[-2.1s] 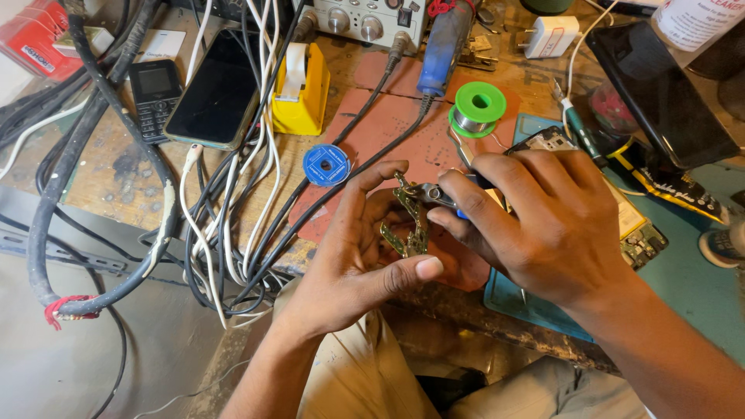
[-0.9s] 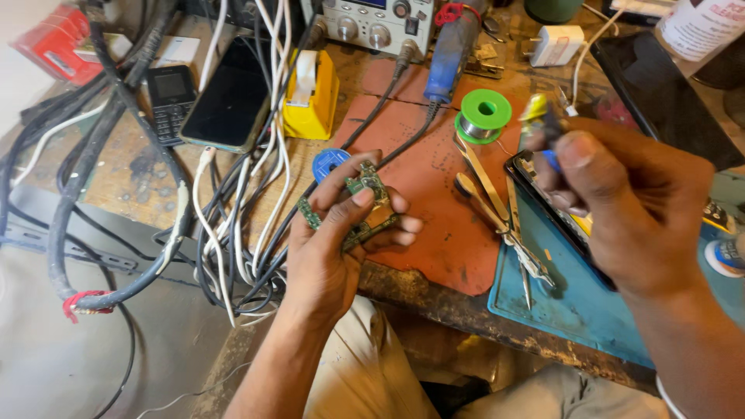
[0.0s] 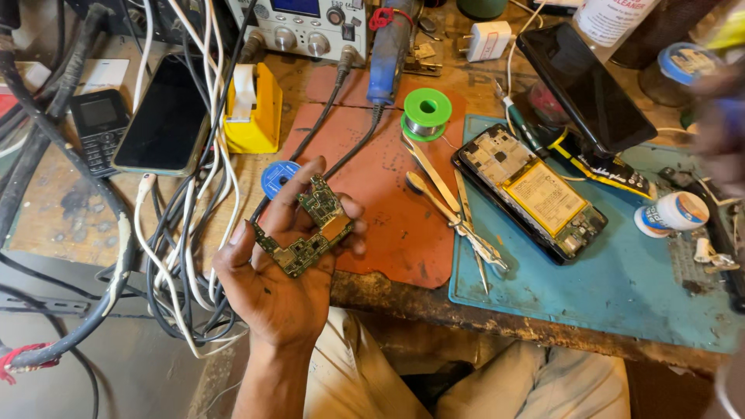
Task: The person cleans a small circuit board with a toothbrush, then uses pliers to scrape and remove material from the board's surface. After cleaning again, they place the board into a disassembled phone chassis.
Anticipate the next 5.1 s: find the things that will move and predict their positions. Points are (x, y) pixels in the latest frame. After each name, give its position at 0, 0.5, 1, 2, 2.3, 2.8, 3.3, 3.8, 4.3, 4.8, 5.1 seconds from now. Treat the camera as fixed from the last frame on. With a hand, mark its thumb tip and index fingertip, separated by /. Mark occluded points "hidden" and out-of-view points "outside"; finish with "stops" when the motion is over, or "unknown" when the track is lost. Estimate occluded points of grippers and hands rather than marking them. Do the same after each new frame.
small green circuit board: (312, 233) (324, 236) (317, 247) (363, 270) (354, 272) (355, 263) (365, 246) (365, 246) (367, 243) stops
blue-handled pliers: (696, 116) outside (612, 279) (615, 271) stops
toothbrush: (458, 223) (458, 223) (458, 223) (448, 227) (465, 224) (450, 244) (404, 257) (424, 287) (418, 277) (423, 267) (435, 258)
left hand: (233, 222)/(317, 163) (275, 232)/(310, 168) (249, 233)/(327, 178) (346, 233)/(340, 186) (382, 259)/(322, 201) (376, 282)/(314, 199) (379, 272)/(327, 186) (378, 272)/(332, 180) (386, 272)/(340, 190) (386, 275)/(342, 202) (387, 277)/(333, 218)
right hand: (688, 141)/(643, 130) outside (586, 281)/(630, 253) (465, 251)/(468, 223) (482, 255)/(490, 225) (469, 267)/(468, 240) (436, 297)/(430, 268) (440, 307)/(433, 276) (440, 313)/(431, 276) (440, 306)/(436, 275) (433, 298)/(437, 273)

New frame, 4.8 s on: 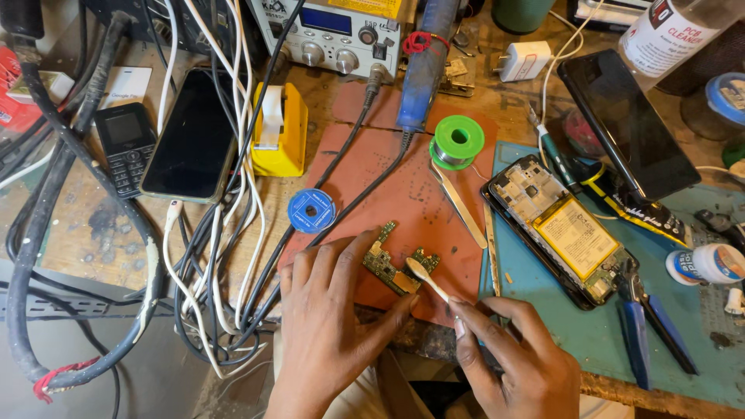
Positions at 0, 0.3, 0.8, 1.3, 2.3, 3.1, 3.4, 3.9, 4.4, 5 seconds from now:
small green circuit board: (396, 270) (398, 270) (398, 267) (397, 264) (398, 261) (399, 263) (399, 264) (398, 261) (410, 279) (414, 294)
toothbrush: (449, 299) (462, 292) (445, 312) (465, 286) (446, 306) (442, 300) (465, 290) (471, 253) (482, 267) (482, 267)
left hand: (411, 303)/(371, 230) (411, 303)/(360, 245) (410, 303)/(352, 244) (410, 301)/(354, 240) (411, 307)/(346, 239) (412, 309)/(342, 237) (413, 308)/(343, 236) (414, 298)/(326, 240) (409, 312)/(348, 256) (406, 334)/(368, 256)
right hand: (461, 333)/(459, 303) (456, 325)/(461, 301) (463, 324)/(466, 299) (462, 311)/(465, 291) (459, 310)/(462, 288) (456, 307)/(458, 285) (476, 301)/(480, 279) (462, 283)/(479, 243) (450, 294)/(461, 252) (445, 323)/(462, 264)

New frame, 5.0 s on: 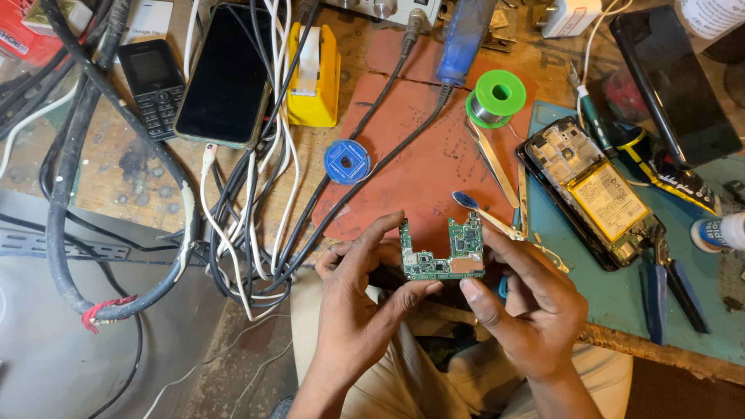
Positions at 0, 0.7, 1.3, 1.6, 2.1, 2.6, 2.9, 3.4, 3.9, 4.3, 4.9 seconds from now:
small green circuit board: (443, 256) (443, 259) (413, 259) (411, 262) (412, 247) (417, 234) (419, 233) (425, 237) (429, 240) (436, 245) (434, 247)
phone chassis with yellow battery: (595, 191) (595, 191) (595, 191) (595, 191) (595, 191) (588, 186) (607, 169) (504, 194) (466, 210) (453, 201) (453, 201)
left hand: (434, 293)/(400, 217) (431, 295)/(398, 222) (405, 291)/(372, 220) (402, 296)/(371, 223) (411, 277)/(371, 216) (415, 267)/(375, 212) (419, 266)/(380, 212) (423, 267)/(380, 213) (428, 272)/(384, 216) (429, 281)/(388, 219) (430, 282)/(388, 219)
right hand: (471, 284)/(492, 229) (467, 291)/(491, 234) (439, 287)/(454, 230) (435, 289)/(447, 233) (538, 246)/(575, 215) (572, 227)/(647, 167) (579, 212)/(674, 160) (493, 243)/(573, 177) (479, 255)/(516, 193) (482, 264)/(492, 224) (478, 262)/(484, 229)

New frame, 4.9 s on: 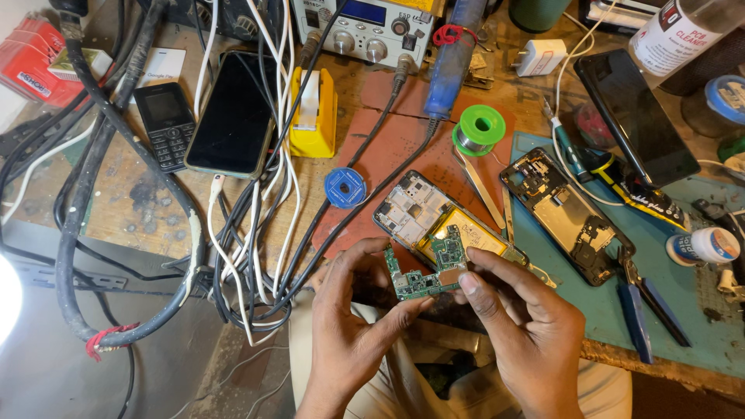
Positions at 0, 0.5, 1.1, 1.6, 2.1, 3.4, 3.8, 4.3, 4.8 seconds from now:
small green circuit board: (428, 272) (423, 276) (438, 276) (441, 279) (440, 283) (415, 307) (477, 221) (479, 204) (604, 206)
phone chassis with yellow battery: (442, 223) (442, 223) (442, 223) (442, 223) (442, 223) (442, 223) (445, 237) (452, 233) (557, 223)
left hand: (425, 306)/(383, 246) (425, 311)/(380, 248) (441, 319)/(388, 241) (435, 316)/(392, 245) (435, 315)/(393, 245) (424, 328)/(404, 249) (430, 310)/(397, 240) (394, 287)/(378, 244) (507, 310)/(476, 244)
right hand: (471, 285)/(475, 253) (414, 315)/(461, 257) (483, 279)/(462, 265) (499, 291)/(471, 282) (494, 298)/(467, 288) (452, 313)/(443, 287) (471, 273)/(494, 219) (449, 272)/(496, 198) (561, 276)/(636, 211)

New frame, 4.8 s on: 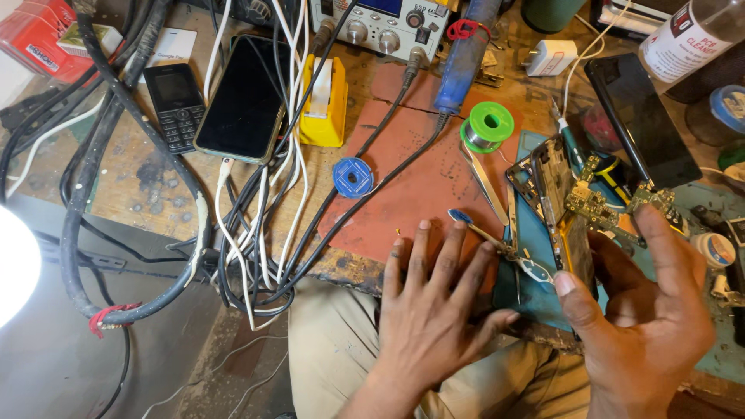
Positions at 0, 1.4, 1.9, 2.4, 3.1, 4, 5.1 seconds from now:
small green circuit board: (611, 207) (494, 225) (495, 203) (429, 209) (430, 216) stops
phone chassis with yellow battery: (565, 221) (466, 259) (452, 259) stops
left hand: (507, 307)/(480, 240) (443, 327)/(421, 276) (464, 351)/(424, 263) (467, 349)/(420, 266) (472, 349)/(424, 266) (472, 351)/(423, 265) (471, 349)/(425, 256)
right hand: (565, 274)/(643, 214) (453, 296)/(513, 229) (513, 218)/(517, 199) (461, 208)/(459, 192) (459, 222)/(463, 201) (458, 220)/(463, 196) (452, 218)/(462, 197)

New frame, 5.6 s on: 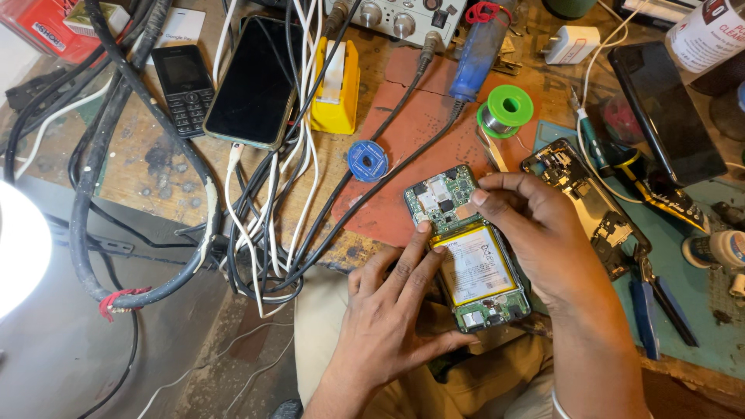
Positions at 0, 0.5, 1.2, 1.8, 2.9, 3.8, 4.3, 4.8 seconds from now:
small green circuit board: (445, 200) (448, 202) (457, 203) (452, 206) (435, 201) (438, 200) (435, 216) (439, 231)
phone chassis with yellow battery: (468, 249) (470, 250) (474, 251) (472, 253) (459, 257) (469, 242) (465, 248) (464, 279)
left hand: (471, 342)/(437, 247) (467, 336)/(445, 252) (466, 332)/(452, 255) (471, 337)/(450, 255) (488, 339)/(448, 250) (462, 313)/(417, 220) (430, 292)/(400, 227) (427, 275)/(418, 223)
right hand: (477, 199)/(478, 187) (483, 202)/(476, 191) (493, 187)/(479, 186) (478, 209)/(463, 192) (424, 208)/(449, 162) (538, 294)/(561, 273) (457, 297)/(505, 234) (448, 326)/(519, 256)

